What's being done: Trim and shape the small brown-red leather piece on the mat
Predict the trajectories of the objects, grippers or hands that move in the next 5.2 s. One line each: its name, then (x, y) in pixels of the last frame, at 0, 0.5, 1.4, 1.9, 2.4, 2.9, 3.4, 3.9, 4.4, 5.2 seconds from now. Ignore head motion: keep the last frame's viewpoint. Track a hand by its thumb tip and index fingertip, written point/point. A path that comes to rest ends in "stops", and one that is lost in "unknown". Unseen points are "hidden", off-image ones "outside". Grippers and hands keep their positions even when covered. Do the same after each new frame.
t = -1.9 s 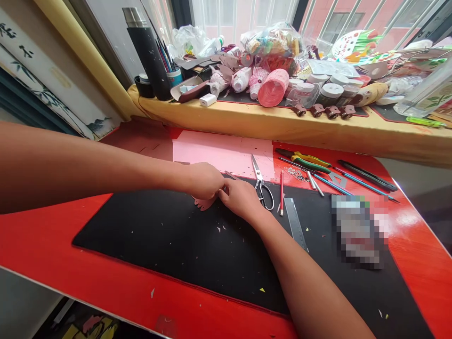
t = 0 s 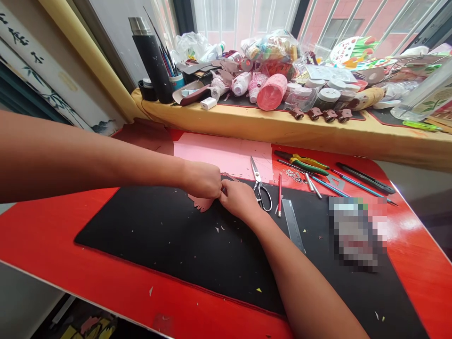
small brown-red leather piece: (202, 202) (202, 201) (202, 202) (202, 199) (204, 200) (208, 203) (204, 195) (203, 190) (203, 194) (204, 196)
small thin metal punch tool: hidden hidden hidden hidden hidden (205, 190) (200, 182) (195, 180) (196, 180) (200, 183)
left hand: (204, 192)/(204, 199) (211, 191)/(206, 197) (203, 194)/(204, 200) (210, 194)/(206, 197) (207, 183)/(205, 191) (207, 193)/(206, 197) (206, 185)/(204, 190) (205, 181)/(203, 184) (206, 183)/(206, 186) (208, 187)/(209, 187)
right hand: (220, 192)/(220, 192) (219, 191)/(219, 192) (220, 191)/(220, 193) (219, 191)/(219, 193) (218, 191)/(219, 192) (218, 190)/(218, 191) (211, 188)/(211, 188) stops

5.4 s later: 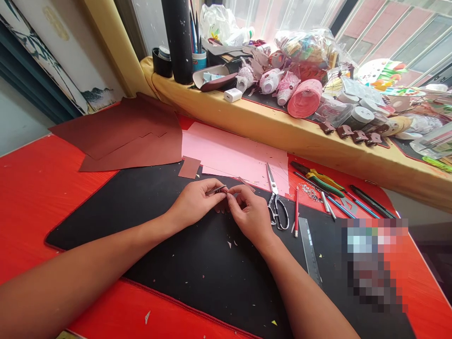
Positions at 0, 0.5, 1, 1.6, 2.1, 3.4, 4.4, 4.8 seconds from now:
left hand: (228, 195)/(228, 195) (225, 195)/(222, 200) (231, 193)/(229, 197) (229, 192)/(230, 191) (224, 192)/(223, 190) (219, 186)/(205, 196) (216, 183)/(203, 193) (216, 183)/(203, 194)
right hand: (229, 196)/(227, 196) (230, 198)/(229, 199) (246, 184)/(246, 196) (237, 186)/(230, 188) (234, 189)/(235, 199) stops

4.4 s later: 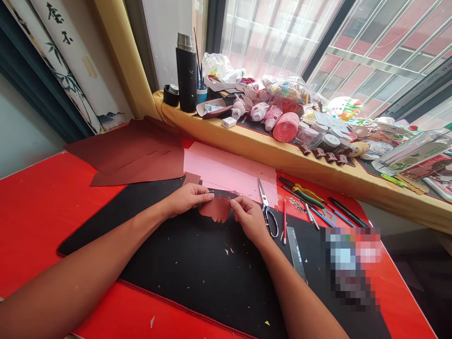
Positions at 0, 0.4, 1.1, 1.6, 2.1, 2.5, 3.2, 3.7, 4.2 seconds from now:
small brown-red leather piece: (217, 208) (216, 209) (216, 208) (215, 213) (222, 207) (232, 219) (239, 223) stops
small thin metal punch tool: hidden hidden hidden hidden hidden hidden (223, 206) (226, 219) hidden
left hand: (216, 195)/(204, 205) (216, 196)/(204, 205) (215, 194)/(202, 204) (221, 199)/(204, 208) (224, 200)/(220, 205) (223, 217)/(226, 210) (225, 208)/(225, 210) (229, 221)/(229, 224) (223, 231)/(230, 235)
right hand: (231, 200)/(233, 210) (231, 200)/(233, 209) (231, 200)/(232, 210) (227, 204)/(228, 210) (230, 203)/(232, 213) (242, 223)/(245, 233) (262, 217)/(260, 221) (281, 215)/(283, 212) (285, 216)/(279, 213)

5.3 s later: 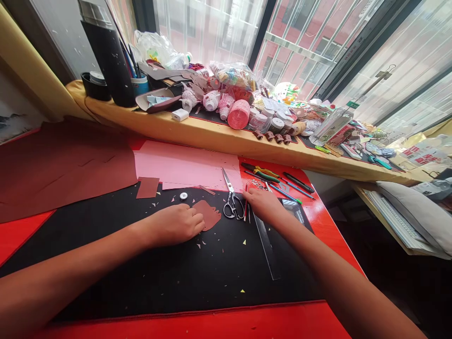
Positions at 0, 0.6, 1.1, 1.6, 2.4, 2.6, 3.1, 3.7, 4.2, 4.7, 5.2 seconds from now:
small brown-red leather piece: (208, 215) (202, 219) (201, 220) (201, 220) (196, 217) stops
red pencil: (246, 202) (248, 206) (248, 208) (249, 213) (236, 202) (218, 200) (216, 200) stops
left hand: (193, 222)/(192, 229) (186, 223)/(189, 231) (180, 220)/(187, 228) (178, 221)/(184, 229) (176, 217)/(182, 221) (178, 219)/(181, 222) (179, 217)/(189, 211) (185, 220)/(195, 208) stops
right hand: (254, 199)/(246, 200) (257, 201)/(251, 204) (258, 204)/(252, 205) (263, 209)/(260, 210) (227, 202)/(233, 201) (212, 200)/(213, 199) (214, 194)/(208, 200) (210, 198)/(204, 207) stops

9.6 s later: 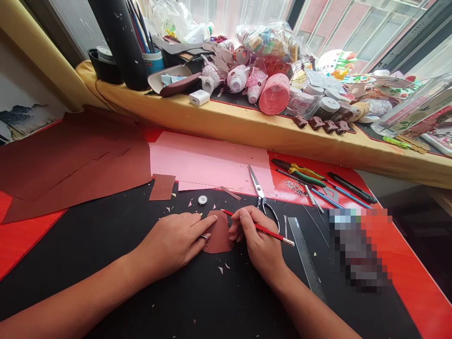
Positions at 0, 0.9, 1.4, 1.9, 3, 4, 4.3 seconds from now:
red pencil: (257, 227) (252, 228) (252, 228) (252, 229) (256, 227) (256, 227) (274, 231)
left hand: (205, 233)/(215, 219) (205, 233)/(215, 219) (205, 233)/(215, 219) (204, 233)/(214, 219) (204, 233)/(213, 220) (203, 234)/(215, 220) (206, 238)/(207, 230)
right hand: (241, 209)/(232, 220) (236, 212)/(229, 224) (235, 214)/(228, 225) (234, 213)/(228, 225) (240, 210)/(232, 223) (241, 210)/(233, 222) (253, 210)/(248, 213)

